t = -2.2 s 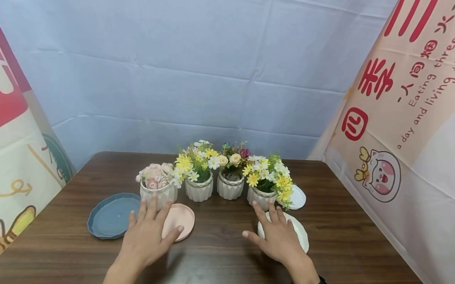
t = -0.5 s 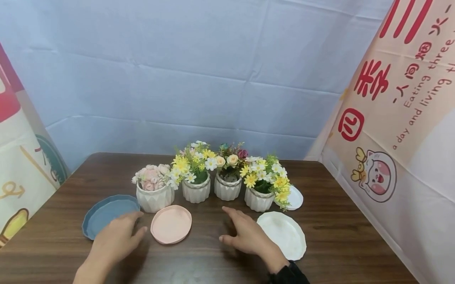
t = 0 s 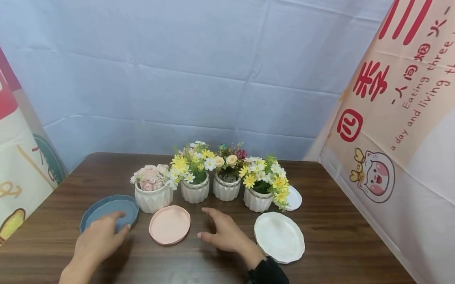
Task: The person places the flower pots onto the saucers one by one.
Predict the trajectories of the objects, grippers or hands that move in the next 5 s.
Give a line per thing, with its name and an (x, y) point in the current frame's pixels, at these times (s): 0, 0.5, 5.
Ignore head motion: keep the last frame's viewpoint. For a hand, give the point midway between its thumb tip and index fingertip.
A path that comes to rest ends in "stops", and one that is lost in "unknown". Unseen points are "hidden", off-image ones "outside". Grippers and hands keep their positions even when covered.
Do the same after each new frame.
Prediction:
left hand: (133, 220) (117, 217) (88, 225)
right hand: (206, 220) (191, 219) (169, 188)

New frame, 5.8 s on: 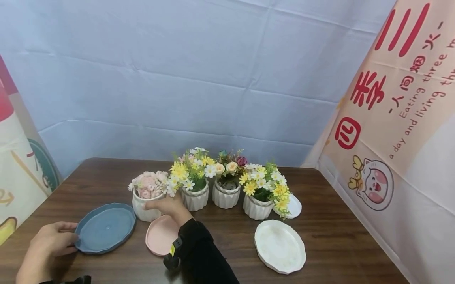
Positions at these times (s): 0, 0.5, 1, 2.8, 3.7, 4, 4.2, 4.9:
white pot with pink flowers: (149, 196) (150, 195) (152, 189) (105, 208) (102, 216) stops
right hand: (167, 193) (170, 193) (170, 189) (118, 201) (114, 208) stops

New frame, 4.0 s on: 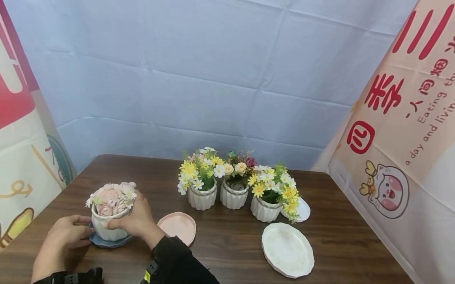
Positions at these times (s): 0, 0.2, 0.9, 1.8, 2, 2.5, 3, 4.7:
white pot with pink flowers: (112, 211) (112, 212) (112, 212) (119, 209) stops
blue saucer: (114, 226) (115, 226) (116, 226) (123, 223) stops
right hand: (125, 206) (125, 205) (124, 205) (131, 203) (132, 203) (133, 204) (134, 204) (151, 207)

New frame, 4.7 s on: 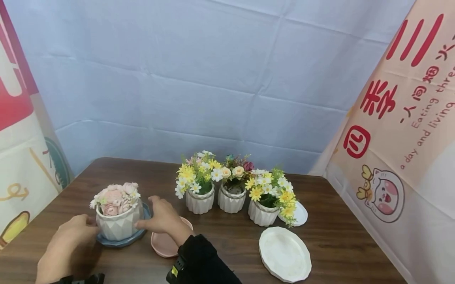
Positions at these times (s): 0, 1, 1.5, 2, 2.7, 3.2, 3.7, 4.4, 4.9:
right hand: (148, 211) (176, 212) (189, 208) (200, 210) (214, 201) (213, 197) (210, 191) stops

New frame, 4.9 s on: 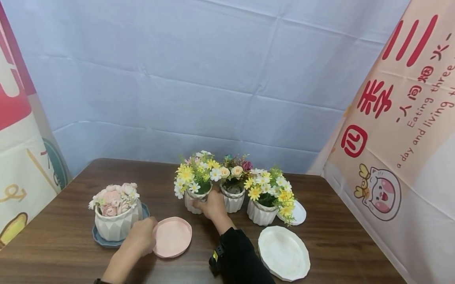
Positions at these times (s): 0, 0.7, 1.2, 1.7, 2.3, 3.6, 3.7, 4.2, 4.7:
pink saucer: (171, 237) (173, 231) (174, 223) (173, 218) (175, 222) stops
left hand: (159, 232) (160, 226) (162, 218) (162, 214) (163, 215) (164, 219) stops

